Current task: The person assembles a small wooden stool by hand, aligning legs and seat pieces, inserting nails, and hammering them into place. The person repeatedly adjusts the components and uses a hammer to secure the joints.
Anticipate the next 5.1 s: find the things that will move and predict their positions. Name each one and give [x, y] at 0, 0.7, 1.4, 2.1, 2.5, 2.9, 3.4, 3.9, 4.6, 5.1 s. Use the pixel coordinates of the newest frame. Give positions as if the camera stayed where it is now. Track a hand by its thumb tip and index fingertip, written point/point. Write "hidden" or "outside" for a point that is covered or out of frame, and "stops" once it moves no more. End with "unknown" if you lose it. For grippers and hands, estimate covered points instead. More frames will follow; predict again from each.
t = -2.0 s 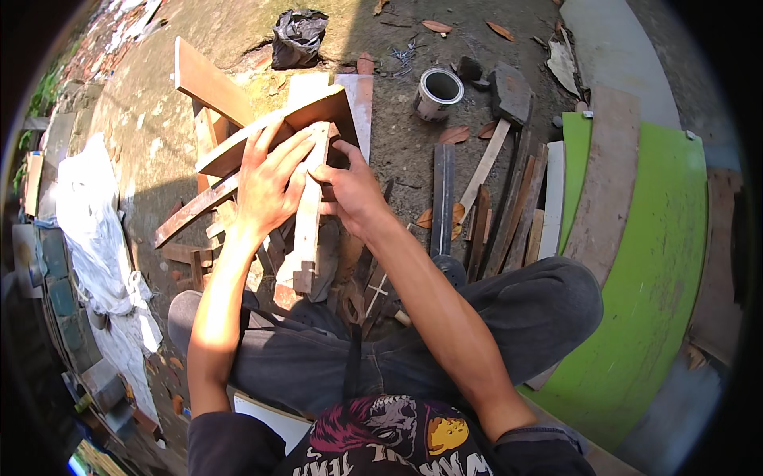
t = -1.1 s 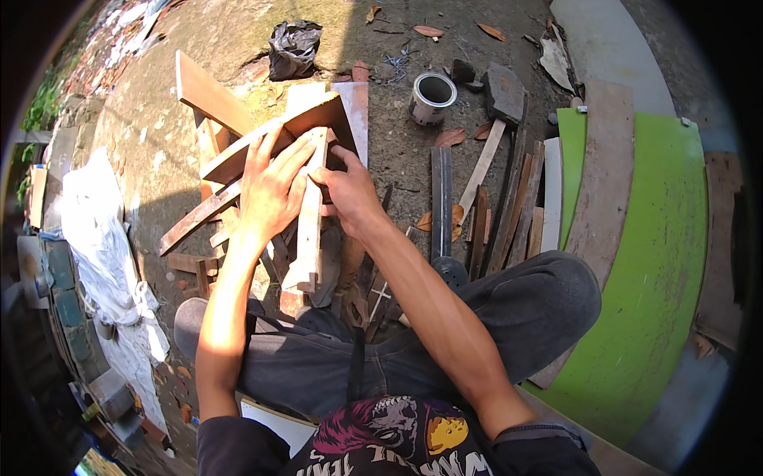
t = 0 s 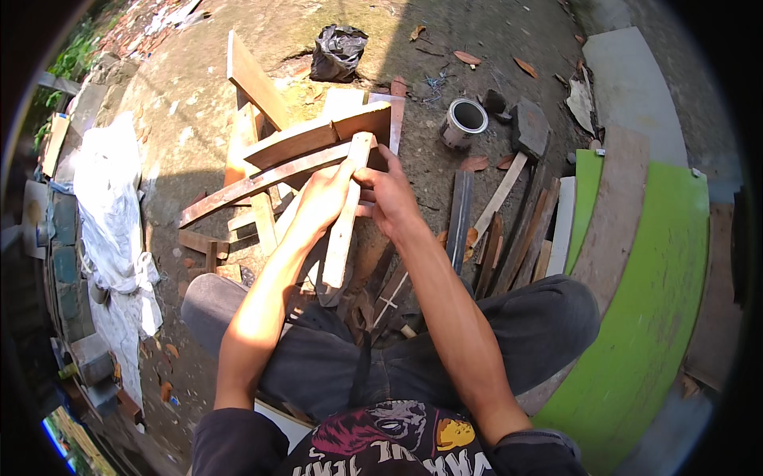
light wooden slat: [346, 211] [341, 209] [259, 90] [282, 118] [286, 116] [285, 116] [282, 116] [267, 84] [391, 219] [397, 205]
black plastic bag: [339, 54] [339, 54] [339, 54] [339, 54] [339, 54] [339, 54] [352, 63] [420, 73] [448, 140] [437, 155]
left hand: [357, 163]/[361, 175] [357, 147]/[365, 167] [316, 52]/[278, 75] [311, 111]/[312, 105] [313, 110]/[314, 103] [313, 108]/[315, 99] [308, 110]/[312, 99] [305, 71]/[299, 58] [433, 204]/[419, 183] [427, 178]/[416, 167]
right hand: [357, 174]/[377, 150] [438, 162]/[431, 166] [389, 116]/[391, 119] [353, 94]/[347, 84] [336, 79]/[347, 75] [343, 82]/[348, 52] [351, 69]/[355, 64] [427, 120]/[426, 111] [437, 162]/[441, 151] [423, 191]/[420, 177]

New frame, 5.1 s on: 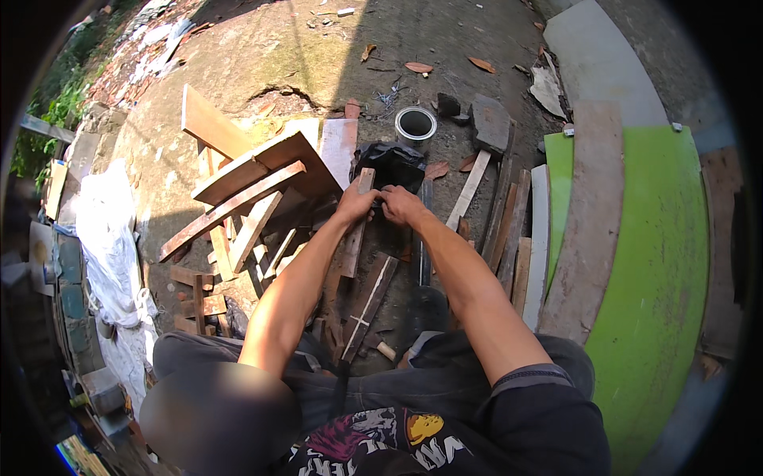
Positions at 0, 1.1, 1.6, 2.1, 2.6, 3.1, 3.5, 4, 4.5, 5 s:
light wooden slat: [356, 224] [340, 235] [341, 241] [336, 239] [350, 222] [350, 227] [353, 231] [337, 248] [276, 250] [283, 240]
left hand: [381, 193]/[372, 184] [364, 204]/[351, 186] [363, 212]/[340, 188] [356, 214]/[335, 184] [372, 200]/[357, 180] [366, 199]/[354, 200] [370, 200]/[362, 202] [361, 211]/[355, 215] [307, 200]/[298, 214] [285, 190]/[295, 202]
right hand: [385, 207]/[381, 194] [384, 189]/[382, 185] [387, 176]/[392, 173] [392, 172]/[391, 166] [388, 170]/[391, 174] [394, 181]/[392, 169] [385, 182]/[383, 185] [380, 183]/[382, 186] [376, 186]/[379, 191] [386, 192]/[390, 193]

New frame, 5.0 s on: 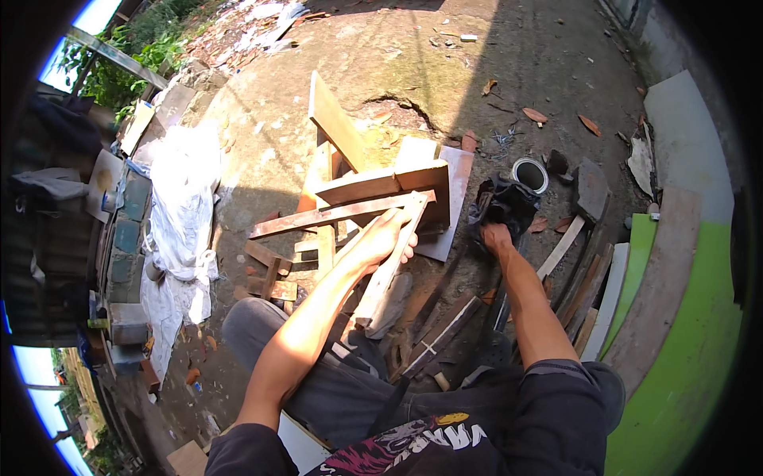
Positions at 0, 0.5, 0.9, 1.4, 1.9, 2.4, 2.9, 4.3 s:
black plastic bag: [502, 211] [502, 203] [481, 210] [481, 210] [481, 210] [481, 210] [481, 210] [503, 191]
small metal nail: hidden hidden [487, 175] [461, 201] [442, 189] [434, 186] [505, 193] hidden
left hand: [406, 212]/[411, 226] [409, 206]/[417, 219] [413, 206]/[424, 218] [414, 208]/[425, 216] [417, 205]/[427, 214] [419, 204]/[429, 216] [418, 206]/[429, 217] [407, 208]/[421, 226]
right hand: [480, 231]/[482, 233] [489, 209]/[488, 199] [484, 176]/[483, 172] [458, 202]/[454, 194] [447, 183]/[448, 176] [445, 180]/[445, 176] [513, 183]/[514, 182] [484, 209]/[492, 198]

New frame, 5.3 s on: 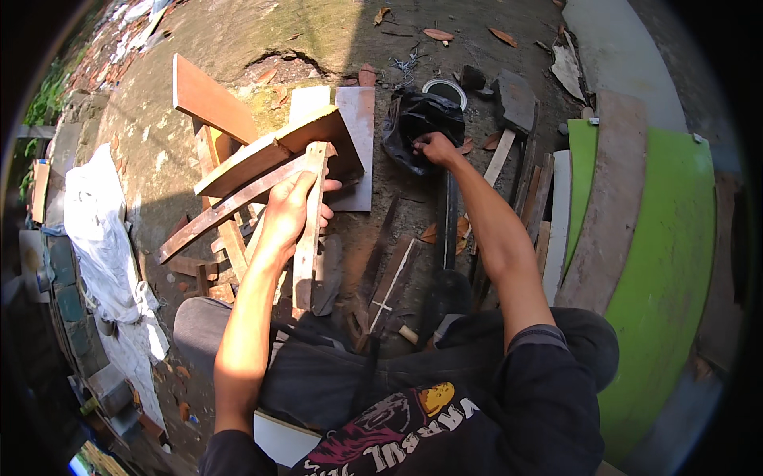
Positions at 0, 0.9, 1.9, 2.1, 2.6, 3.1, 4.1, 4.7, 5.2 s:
small metal nail: hidden hidden [331, 139] [334, 138] [358, 130] [331, 141] [323, 146] [315, 146] [322, 152]
left hand: [311, 168]/[326, 173] [315, 168]/[332, 175] [321, 165]/[334, 173] [320, 163]/[334, 171] [312, 165]/[325, 171] [309, 166]/[322, 167] [327, 167]/[315, 177] [324, 161]/[311, 145] [323, 154]/[319, 145]
right hand: [415, 145]/[414, 147] [420, 134]/[415, 131] [341, 135]/[339, 129] [345, 135]/[343, 131] [365, 125]/[359, 125] [340, 141]/[336, 138] [332, 147]/[332, 139] [330, 149]/[326, 141] [330, 158]/[325, 145]

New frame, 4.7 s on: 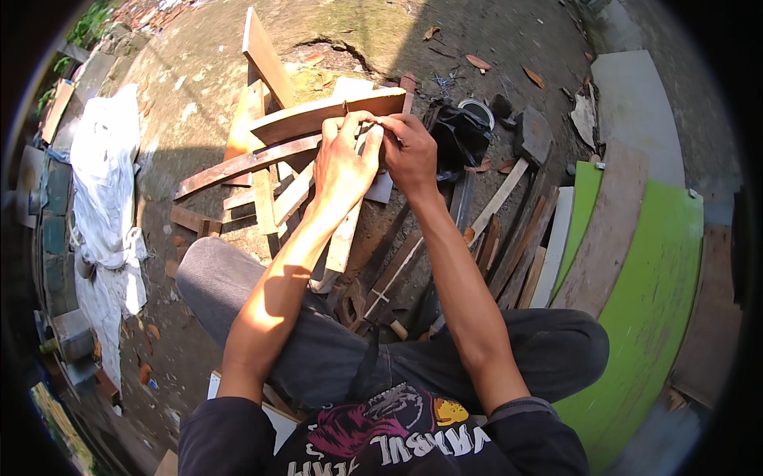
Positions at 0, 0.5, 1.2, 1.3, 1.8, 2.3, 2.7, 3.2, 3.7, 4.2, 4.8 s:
light wooden slat: [352, 202] [351, 200] [344, 196] [344, 195] [339, 192] [336, 190] [335, 192] [345, 194] [334, 194] [345, 191] [347, 193]
claw hammer with wooden handle: [399, 330] [399, 330] [399, 330] [399, 330] [399, 330] [399, 330] [399, 330] [399, 330] [399, 330] [401, 330] [406, 308]
left hand: [376, 135]/[367, 120] [377, 129]/[373, 122] [376, 123]/[370, 116] [378, 124]/[372, 116] [376, 126]/[371, 121] [363, 125]/[358, 114] [365, 127]/[364, 116] [375, 129]/[377, 118] [369, 125]/[365, 114] [380, 130]/[379, 120] [385, 127]/[384, 117]
right hand: [383, 128]/[382, 120] [380, 136]/[378, 124] [366, 152]/[366, 151] [364, 153]/[359, 157] [361, 152]/[356, 157] [356, 151]/[351, 158] [357, 152]/[351, 158] [414, 138]/[401, 148] [410, 253]/[411, 261] [398, 312]/[401, 307] [436, 285]/[440, 282]

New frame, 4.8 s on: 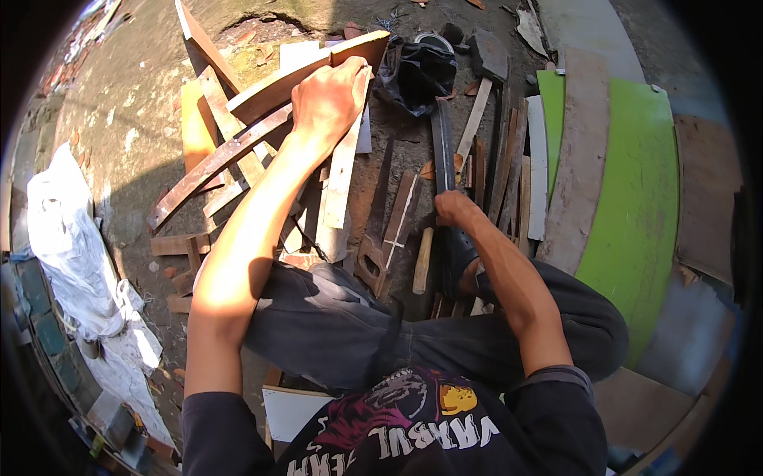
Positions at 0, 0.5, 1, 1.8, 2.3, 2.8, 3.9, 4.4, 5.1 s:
claw hammer with wooden handle: [426, 248] [405, 187] [421, 171] [497, 75] [492, 80] [462, 84] [471, 89] [428, 127] [419, 136]
left hand: [369, 73]/[363, 64] [361, 71]/[355, 62] [353, 73]/[346, 64] [361, 78]/[357, 69] [354, 82]/[354, 70] [347, 78]/[353, 73] [348, 79]/[352, 72] [363, 77]/[355, 68] [353, 99]/[335, 129]
right hand: [442, 217]/[444, 213] [422, 170]/[437, 169] [416, 152]/[398, 165] [421, 69]/[431, 58] [411, 86]/[423, 62] [399, 97]/[414, 65] [397, 96]/[414, 58] [355, 130]/[381, 120] [350, 128]/[372, 116]

